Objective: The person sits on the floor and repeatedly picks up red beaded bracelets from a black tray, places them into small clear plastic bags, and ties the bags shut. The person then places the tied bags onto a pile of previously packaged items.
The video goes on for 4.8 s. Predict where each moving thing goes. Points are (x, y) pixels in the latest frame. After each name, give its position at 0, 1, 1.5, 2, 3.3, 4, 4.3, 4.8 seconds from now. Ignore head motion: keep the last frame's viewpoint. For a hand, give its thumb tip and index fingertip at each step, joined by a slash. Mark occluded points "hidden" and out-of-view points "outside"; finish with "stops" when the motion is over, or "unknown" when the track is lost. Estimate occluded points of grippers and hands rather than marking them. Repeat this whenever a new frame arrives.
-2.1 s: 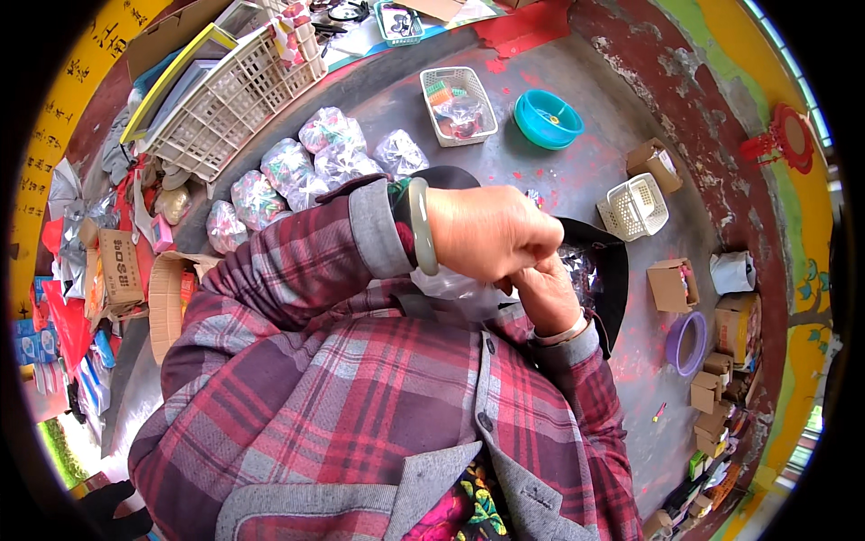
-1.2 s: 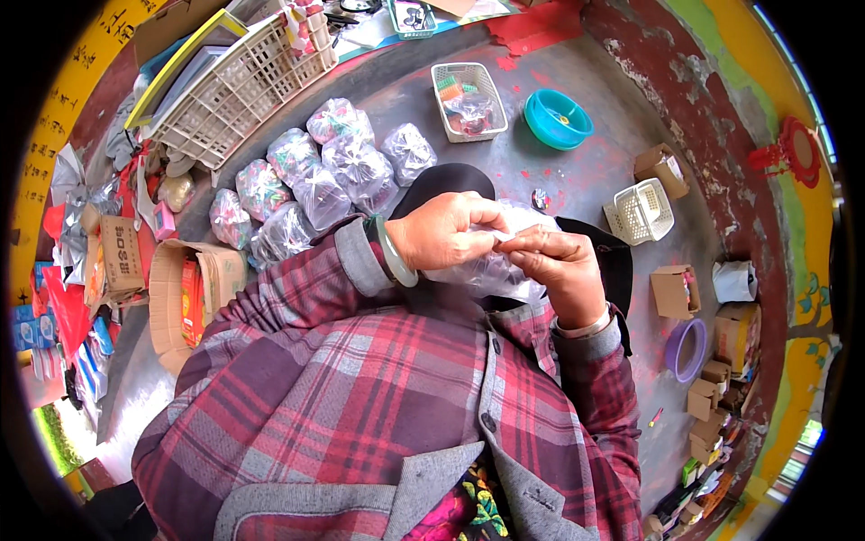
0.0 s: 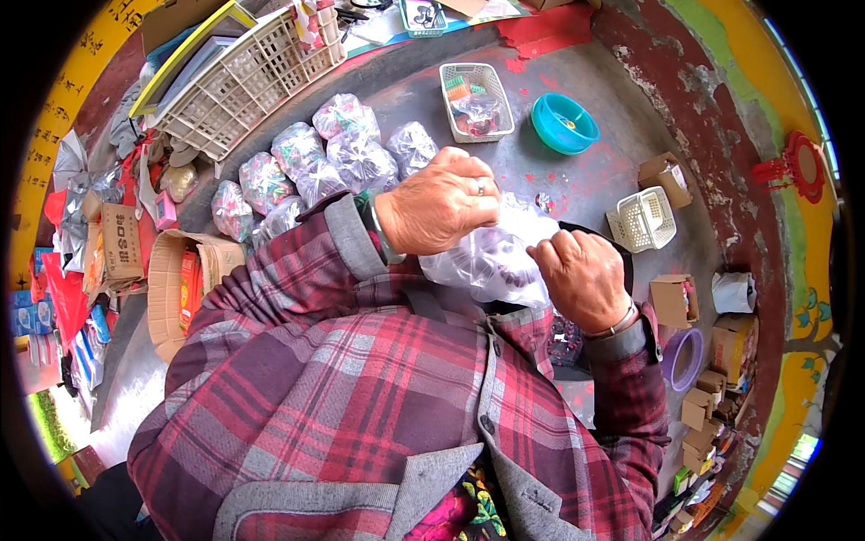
clear plastic bag of packaged bracelets: (492, 253) (479, 257) (468, 254) (478, 267) (455, 256) (464, 259) stops
left hand: (482, 224)/(489, 221) (495, 251)/(484, 257) (504, 269)/(503, 262) (471, 200)/(472, 223) (62, 341)/(62, 292) (58, 303)/(59, 253) (45, 390)/(31, 338) unknown
right hand: (545, 264)/(550, 262) (545, 230)/(536, 247) (494, 250)/(499, 244) (498, 258)/(495, 246) (504, 254)/(501, 256) (509, 264)/(508, 259) stops

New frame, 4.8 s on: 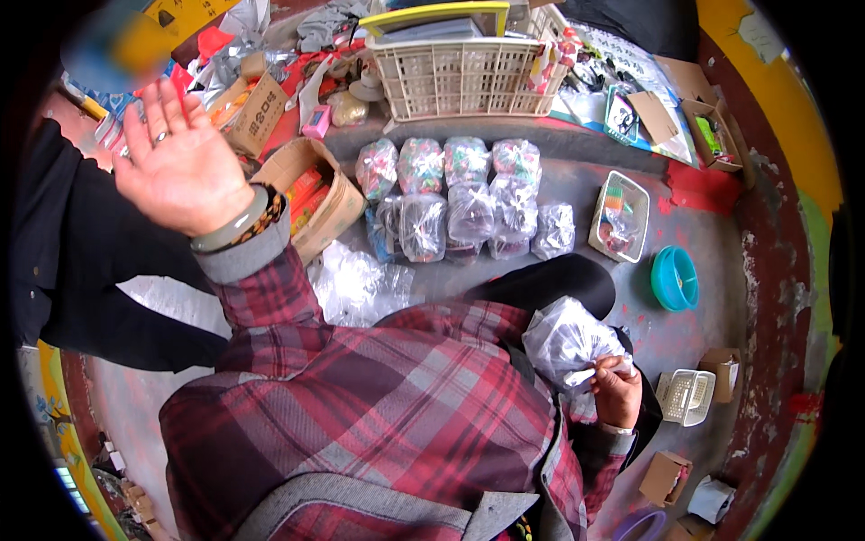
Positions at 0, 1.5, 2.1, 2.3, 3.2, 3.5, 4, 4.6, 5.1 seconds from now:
clear plastic bag of packaged bracelets: (570, 344) (578, 344) (588, 353) (593, 349) (613, 196) (562, 211) (558, 213) (553, 212) (566, 219)
left hand: (115, 157)/(137, 100) (596, 354)/(607, 349) (597, 347)/(599, 351) (599, 335)/(601, 337) (611, 188)/(609, 188) (561, 203)/(561, 201) (552, 211)/(549, 212) (547, 216)/(543, 206) (608, 267)/(610, 267)
right hand: (602, 372)/(603, 367) (606, 355)/(610, 355) (604, 355)/(609, 359) (596, 366)/(599, 365) (630, 379)/(625, 373) (625, 379)/(621, 374) (622, 375)/(619, 371) (623, 367)/(621, 364) unknown

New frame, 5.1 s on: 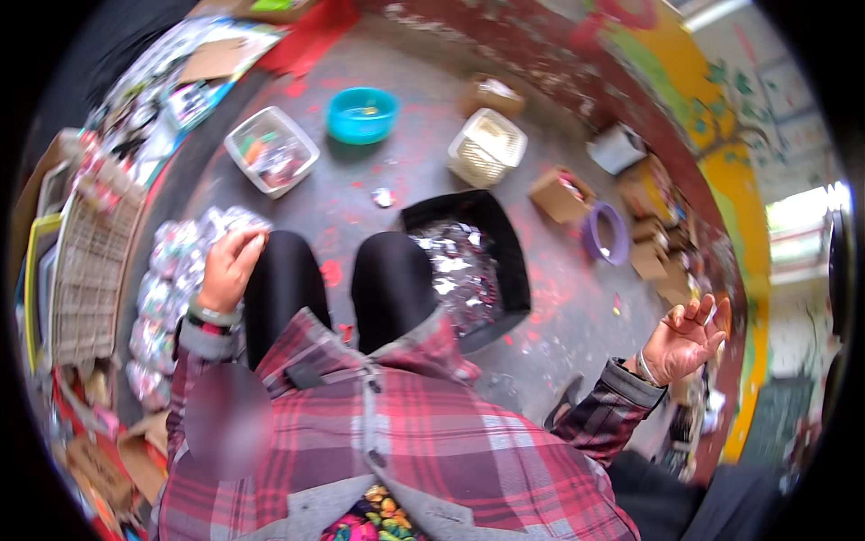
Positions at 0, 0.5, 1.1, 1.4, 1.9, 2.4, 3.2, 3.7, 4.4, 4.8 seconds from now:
left hand: (257, 243)/(262, 236) (360, 305)/(357, 299) (356, 305)/(354, 298) (355, 305)/(354, 300) (355, 305)/(352, 300) (354, 306)/(351, 301) (351, 306)/(346, 302) (350, 306)/(344, 302) (351, 306)/(346, 302) (309, 284)/(303, 287)
right hand: (719, 335)/(719, 298) (726, 403)/(734, 360) (630, 316)/(611, 298) (554, 301)/(536, 295) (517, 293)/(498, 290) (506, 298)/(487, 296) (495, 302)/(477, 301) (490, 302)/(473, 302) (484, 307)/(469, 308) (456, 328)/(453, 328)

